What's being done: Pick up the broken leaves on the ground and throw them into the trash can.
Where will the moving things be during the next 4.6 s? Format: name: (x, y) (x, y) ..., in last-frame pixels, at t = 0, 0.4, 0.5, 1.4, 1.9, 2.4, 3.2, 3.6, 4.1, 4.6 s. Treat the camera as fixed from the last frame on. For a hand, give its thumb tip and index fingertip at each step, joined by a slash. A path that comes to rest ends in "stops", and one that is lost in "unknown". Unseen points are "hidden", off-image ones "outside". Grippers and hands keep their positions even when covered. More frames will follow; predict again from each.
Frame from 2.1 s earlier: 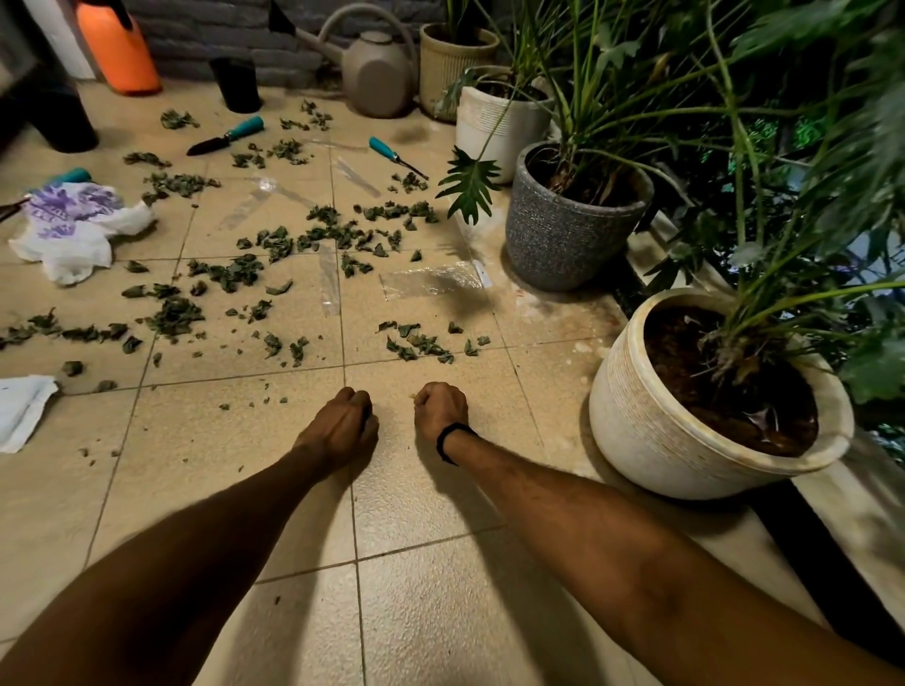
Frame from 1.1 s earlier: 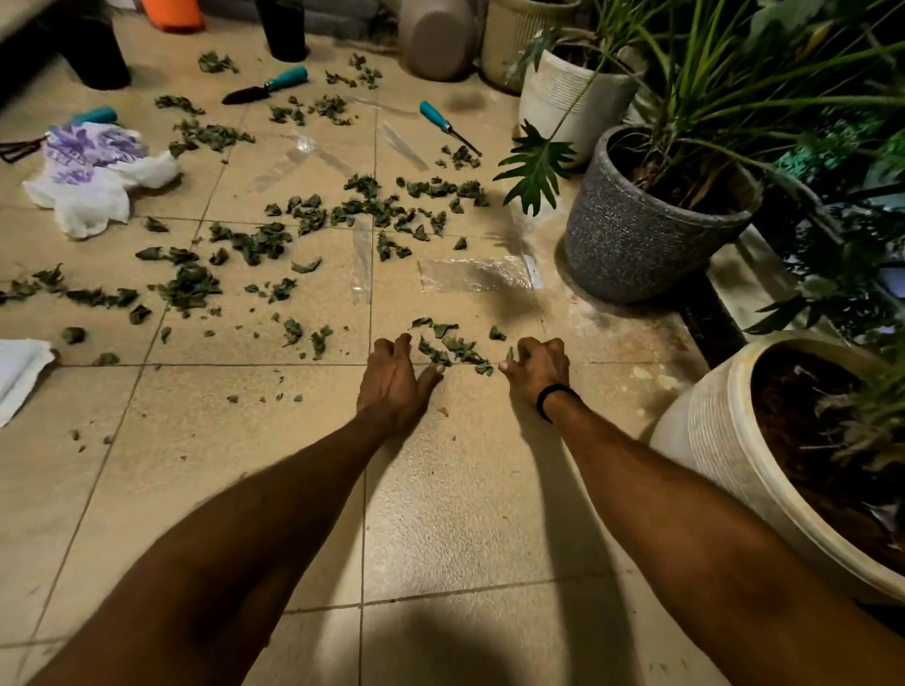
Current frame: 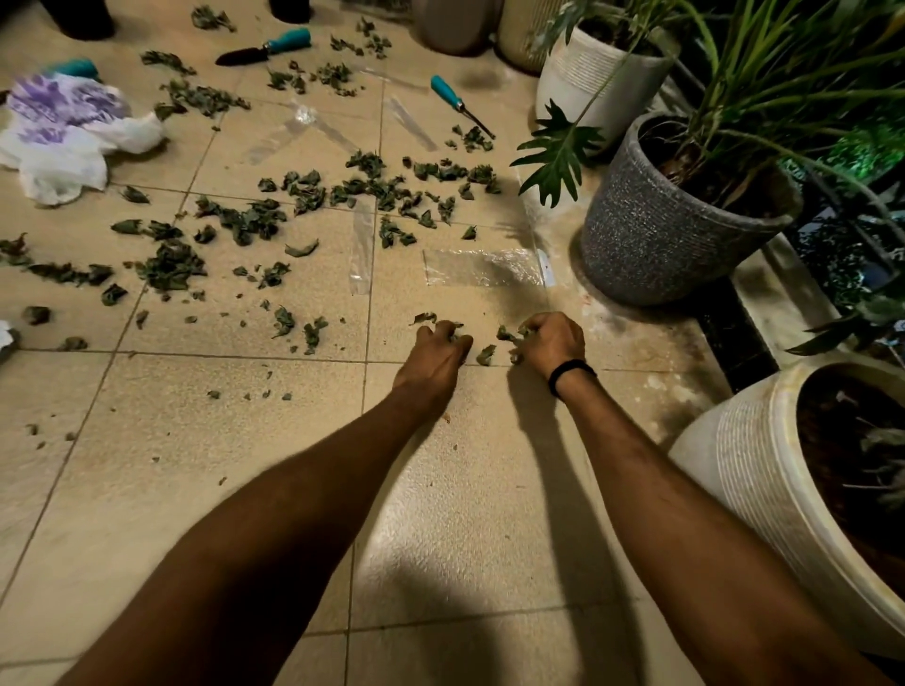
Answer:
cluster of broken green leaves: (436, 324) (428, 317) (426, 318) hidden hidden (374, 350) hidden hidden hidden hidden
few small leaf pieces: (509, 341) (485, 347) (492, 346) (496, 376) (488, 371) (510, 363) hidden hidden (376, 344) hidden
left hand: (449, 356)/(461, 348) (420, 335)/(417, 324) (413, 323)/(403, 317) (444, 338)/(425, 332) (378, 315)/(398, 318) (378, 315)/(366, 331) (362, 343)/(363, 354) (259, 336)/(278, 347) (219, 320)/(254, 335) (303, 318)/(275, 317)
right hand: (536, 341)/(527, 330) (477, 354)/(483, 353) (492, 350)/(487, 352) (499, 355)/(496, 356) (471, 383)/(482, 374) (504, 359)/(499, 349) (462, 384)/(461, 378) (431, 402)/(423, 398) (369, 323)/(363, 333) (328, 314)/(333, 325)

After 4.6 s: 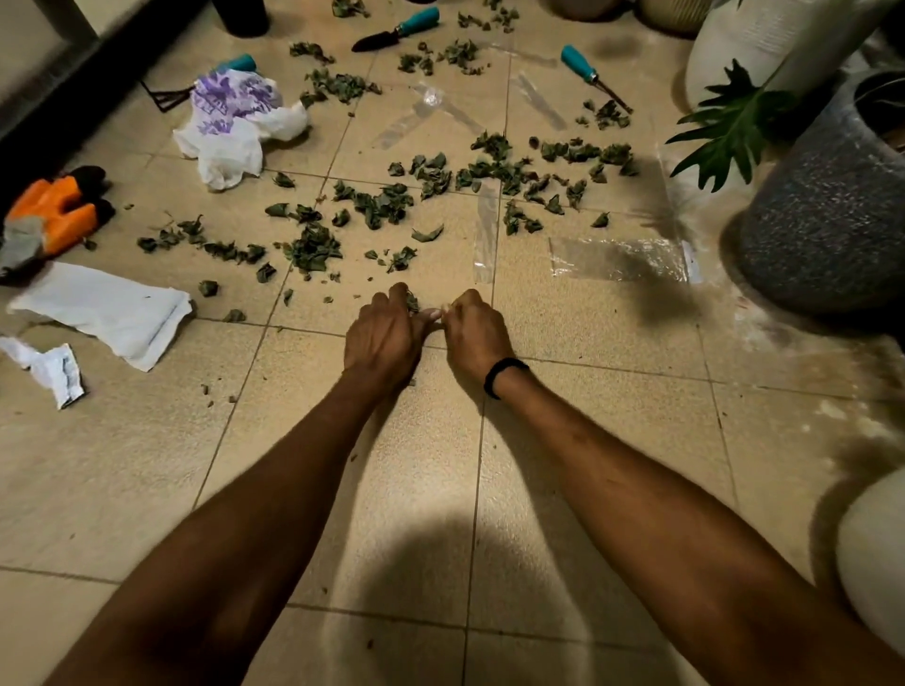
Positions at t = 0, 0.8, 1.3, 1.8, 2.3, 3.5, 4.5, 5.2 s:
few small leaf pieces: hidden hidden (523, 348) (546, 368) (572, 392) outside hidden hidden
curled green leaf pieces: (412, 303) (345, 346) hidden hidden hidden hidden hidden hidden
left hand: (430, 306)/(402, 302) (353, 338)/(350, 339) (410, 368)/(395, 368) (402, 375)/(398, 389) (312, 332)/(339, 361) unknown
right hand: (455, 303)/(457, 315) (437, 326)/(444, 334) (503, 324)/(504, 325) (545, 426)/(546, 417) (555, 362)/(554, 359) outside unknown

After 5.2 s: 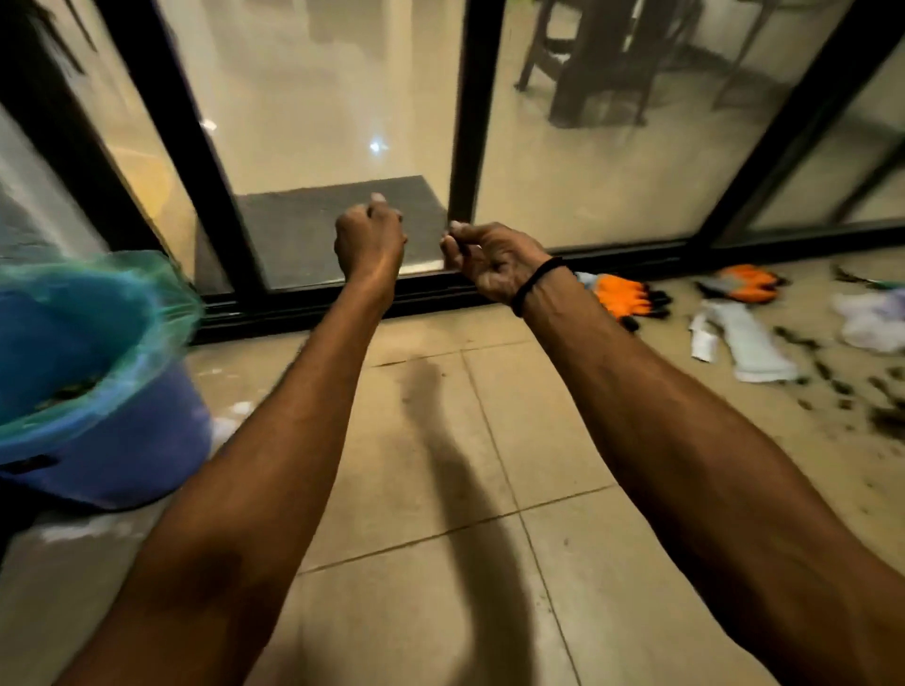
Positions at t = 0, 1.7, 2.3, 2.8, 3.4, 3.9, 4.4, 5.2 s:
handful of crumbled leaf bits: (813, 392) (813, 392) (813, 392) (806, 402) (796, 415) hidden hidden hidden
left hand: (384, 201)/(412, 224) (753, 432)/(739, 422) (800, 424)/(802, 418) (816, 402)/(813, 400) (804, 422)/(811, 421) (782, 441)/(782, 430) (789, 434)/(789, 444) (834, 436)/(827, 442)
right hand: (466, 240)/(465, 235) outside (881, 478)/outside (871, 454)/(877, 446) (868, 464)/(855, 452) (875, 464)/(857, 459) (887, 469)/(867, 464) (887, 486)/(876, 486)

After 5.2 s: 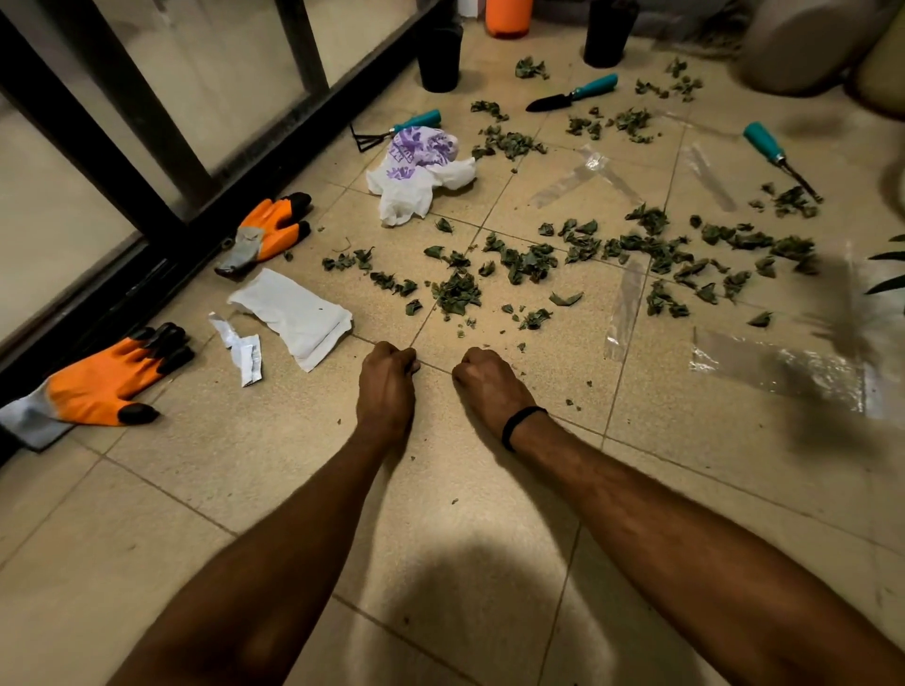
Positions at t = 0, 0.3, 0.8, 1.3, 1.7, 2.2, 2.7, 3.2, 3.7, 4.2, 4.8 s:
handful of crumbled leaf bits: hidden hidden hidden hidden hidden hidden hidden (456, 419) (451, 427) (426, 413) (422, 411)
left hand: (407, 363)/(410, 372) (400, 362)/(409, 356) (452, 353)/(458, 360) (499, 393)/(501, 396) (506, 409)/(492, 419) (499, 398)/(499, 406) (458, 386)/(465, 393) (454, 411)/(475, 396) (460, 402)/(484, 386) (433, 391)/(452, 375) (428, 390)/(447, 375)
right hand: (469, 378)/(467, 381) (531, 342)/(522, 339) (509, 363)/(504, 366) (562, 378)/(548, 366) (552, 399)/(546, 405) (525, 400)/(528, 403) (568, 391)/(565, 391) (457, 404)/(454, 400) (501, 374)/(507, 370) (582, 397)/(576, 407) (539, 385)/(531, 393)

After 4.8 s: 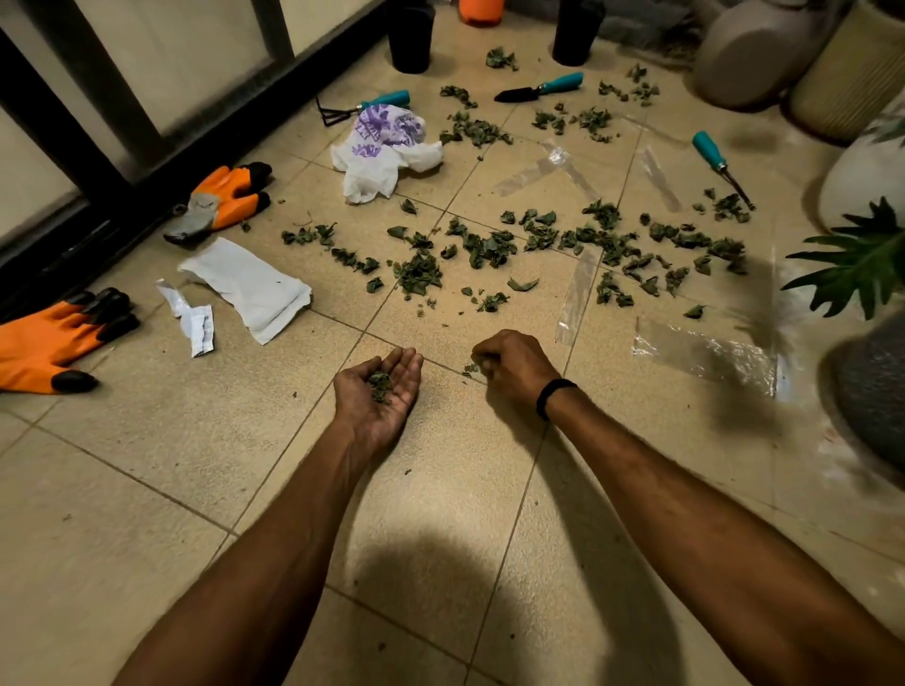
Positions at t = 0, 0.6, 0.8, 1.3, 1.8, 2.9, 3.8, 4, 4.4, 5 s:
handful of crumbled leaf bits: (379, 385) (372, 384) (368, 385) (361, 390) (350, 381) (387, 386) (395, 385) (402, 385) (391, 387) (361, 386)
left hand: (386, 365)/(405, 351) (377, 360)/(402, 350) (370, 361)/(401, 349) (365, 366)/(384, 355) (355, 359)/(384, 341) (391, 363)/(418, 351) (401, 362)/(428, 352) (408, 363)/(434, 353) (396, 366)/(422, 355) (354, 368)/(359, 359)
right hand: (492, 364)/(485, 371) (488, 368)/(481, 373) (461, 353)/(461, 350) (360, 374)/(367, 366) (502, 379)/(506, 367) (528, 342)/(525, 354) (541, 342)/(537, 351) (522, 343)/(519, 349) (543, 339)/(540, 348) (347, 359)/(360, 364)

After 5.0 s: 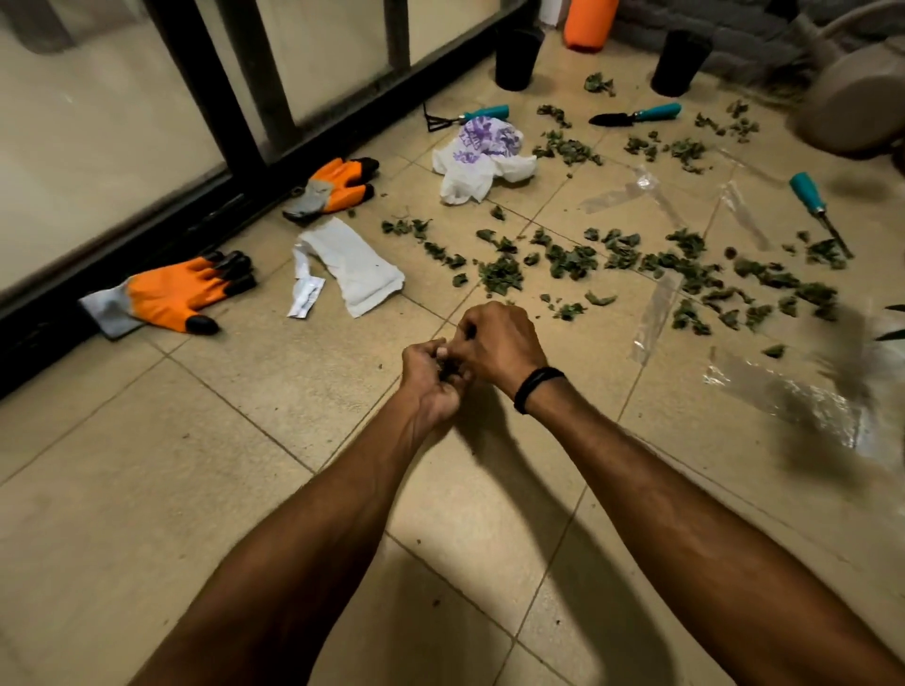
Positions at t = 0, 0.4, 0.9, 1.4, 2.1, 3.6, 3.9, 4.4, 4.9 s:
handful of crumbled leaf bits: (447, 366) (341, 353) (308, 349) (331, 357) (302, 363) (395, 373) (403, 374) (434, 371) hidden
left hand: (442, 349)/(450, 341) (333, 333)/(354, 312) (305, 331)/(325, 308) (329, 339)/(350, 319) (300, 345)/(320, 324) (396, 354)/(421, 339) (402, 356)/(427, 341) (439, 350)/(458, 343) (459, 302)/(462, 311)
right hand: (444, 338)/(454, 345) (414, 311)/(415, 318) (424, 372)/(444, 378) (446, 410)/(443, 399) (388, 357)/(388, 360) (475, 459)/(472, 445) (476, 441)/(473, 446) (447, 350)/(449, 354) (562, 312)/(574, 295)

